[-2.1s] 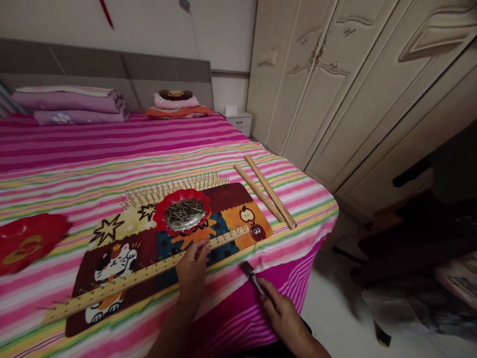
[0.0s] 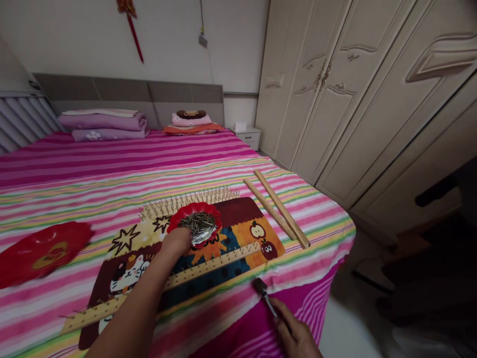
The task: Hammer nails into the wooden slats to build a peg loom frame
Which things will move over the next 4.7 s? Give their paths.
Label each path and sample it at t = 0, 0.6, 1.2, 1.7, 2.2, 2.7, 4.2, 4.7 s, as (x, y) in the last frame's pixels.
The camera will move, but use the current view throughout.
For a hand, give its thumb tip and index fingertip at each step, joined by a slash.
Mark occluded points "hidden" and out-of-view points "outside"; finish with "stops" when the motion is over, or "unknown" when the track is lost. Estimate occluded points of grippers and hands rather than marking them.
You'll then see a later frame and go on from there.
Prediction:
small claw hammer: (268, 302) (268, 303) (268, 305) (268, 307) (269, 306) (231, 272) (267, 307) (266, 307)
thin steel nail: hidden (194, 238) (208, 266) (211, 263) (212, 265) (213, 264) hidden hidden
thin steel nail: hidden hidden hidden hidden hidden hidden (194, 235) (200, 260)
left hand: (187, 243)/(190, 245) (197, 240)/(194, 241) (211, 270)/(209, 269) (213, 265)/(213, 264) (213, 265)/(214, 266) (213, 267)/(217, 266) (196, 234)/(194, 239) (201, 261)/(198, 260)
right hand: (275, 317)/(266, 298) (275, 318)/(266, 300) (277, 320)/(268, 299) (276, 322)/(267, 301) (276, 320)/(266, 300) (237, 287)/(228, 268) (273, 321)/(265, 302) (274, 324)/(266, 303)

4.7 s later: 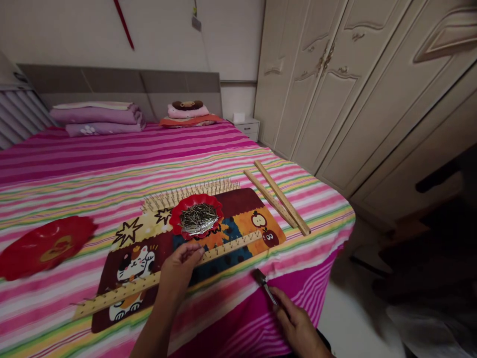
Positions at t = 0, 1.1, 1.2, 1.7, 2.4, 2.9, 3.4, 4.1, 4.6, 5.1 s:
small claw hammer: (268, 290) (266, 292) (259, 288) (223, 265) (266, 291) (266, 288) (265, 288) (264, 291) (257, 288) (215, 268)
thin steel nail: (203, 249) (208, 255) (209, 256) (209, 256) hidden hidden hidden hidden hidden hidden
thin steel nail: hidden hidden hidden hidden hidden hidden (198, 238) (198, 256) (201, 258) (201, 259)
left hand: (204, 249)/(201, 248) (209, 257)/(210, 256) (209, 257)/(211, 256) (208, 258)/(211, 257) (190, 236)/(192, 234) (198, 225)/(200, 230) (195, 243)/(197, 236) (200, 256)/(198, 257) (201, 259)/(202, 258) (202, 261)/(205, 259)
right hand: (276, 305)/(268, 287) (272, 307)/(265, 290) (267, 301)/(259, 285) (231, 279)/(222, 264) (273, 305)/(264, 286) (273, 301)/(263, 283) (275, 302)/(265, 283) (274, 305)/(263, 285) (263, 302)/(255, 284) (222, 281)/(212, 266)

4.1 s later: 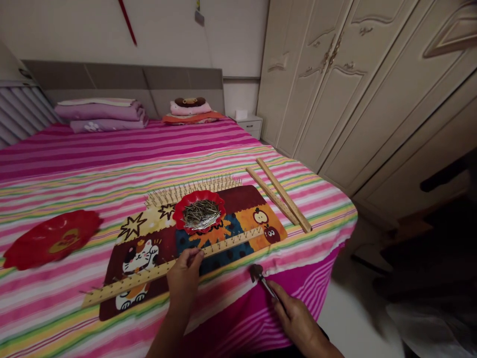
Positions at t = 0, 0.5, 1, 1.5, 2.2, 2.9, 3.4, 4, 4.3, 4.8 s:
small claw hammer: (265, 285) (258, 282) (218, 262) (259, 282) (263, 287) (262, 290) (262, 292) (262, 292) (261, 294) (226, 260)
thin steel nail: hidden hidden hidden hidden hidden (189, 242) (197, 253) stops
left hand: (202, 251)/(200, 252) (204, 253)/(205, 252) (204, 255)/(207, 253) (200, 254)/(201, 251) (194, 222)/(191, 226) (187, 244)/(184, 243) (196, 253)/(194, 253) (196, 255)/(195, 255) (198, 257)/(199, 256) (197, 258)/(200, 257)
right hand: (275, 299)/(265, 280) (264, 295)/(256, 278) (224, 274)/(215, 259) (267, 297)/(256, 274) (274, 304)/(260, 285) (272, 306)/(259, 286) (274, 308)/(259, 286) (274, 309)/(259, 287) (270, 308)/(259, 290) (229, 271)/(224, 259)

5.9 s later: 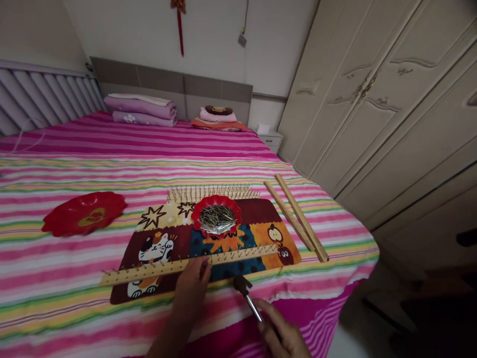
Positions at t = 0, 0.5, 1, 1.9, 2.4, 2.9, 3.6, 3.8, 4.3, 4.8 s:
small claw hammer: (252, 304) (263, 309) (273, 313) (271, 313) (271, 314) (271, 315) (254, 300) (234, 281) (218, 278) (273, 307)
left hand: (208, 263)/(209, 261) (207, 227)/(204, 230) (208, 229)/(209, 229) (196, 263)/(193, 261) (194, 268)/(198, 264) (205, 258)/(200, 256) (205, 261)/(204, 266) (205, 261)/(206, 266) (201, 264)/(206, 265) (197, 254)/(198, 252)

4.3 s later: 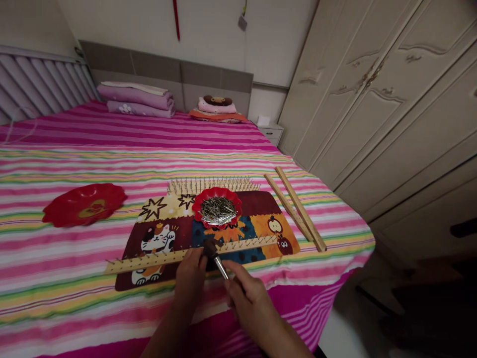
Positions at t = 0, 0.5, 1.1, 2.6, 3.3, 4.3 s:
small claw hammer: (221, 266) (273, 293) (275, 293) (274, 295) (262, 297) (212, 265)
left hand: (203, 254)/(207, 255) (199, 245)/(200, 242) (213, 219)/(215, 223) (197, 251)/(193, 251) (196, 251)/(194, 250) (196, 257)/(200, 255)
right hand: (227, 279)/(219, 265) (280, 308)/(271, 290) (281, 306)/(273, 289) (280, 311)/(272, 291) (269, 313)/(261, 291) (219, 280)/(209, 265)

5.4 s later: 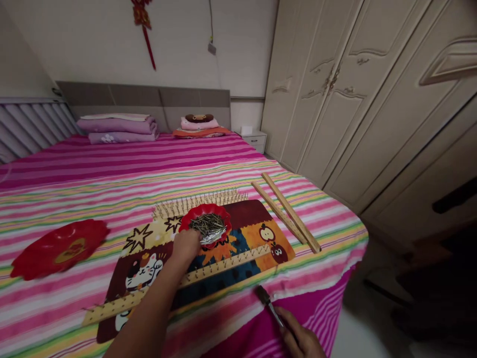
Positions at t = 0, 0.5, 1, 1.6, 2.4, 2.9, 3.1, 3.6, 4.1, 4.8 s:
small claw hammer: (273, 311) (272, 310) (270, 310) (270, 312) (271, 314) (271, 314) (270, 314) (270, 315) (269, 314) (188, 295)
thin steel nail: hidden (198, 233) (190, 236) (168, 278) (174, 276) (177, 275) (180, 278) (182, 281) (179, 282) (178, 285)
left hand: (199, 240)/(202, 242) (197, 237)/(198, 241) (192, 236)/(191, 236) (168, 278)/(167, 281) (171, 278)/(172, 283) (175, 277)/(177, 279) (180, 282)/(181, 279) (180, 289)/(184, 280) (178, 285)/(180, 283) (176, 288)/(181, 288)
right hand: (281, 326)/(271, 306) (279, 324)/(270, 306) (278, 325)/(269, 306) (278, 328)/(268, 307) (277, 329)/(269, 307) (279, 330)/(269, 307) (279, 331)/(269, 308) (278, 332)/(269, 309) (278, 333)/(268, 311) (197, 310)/(187, 295)

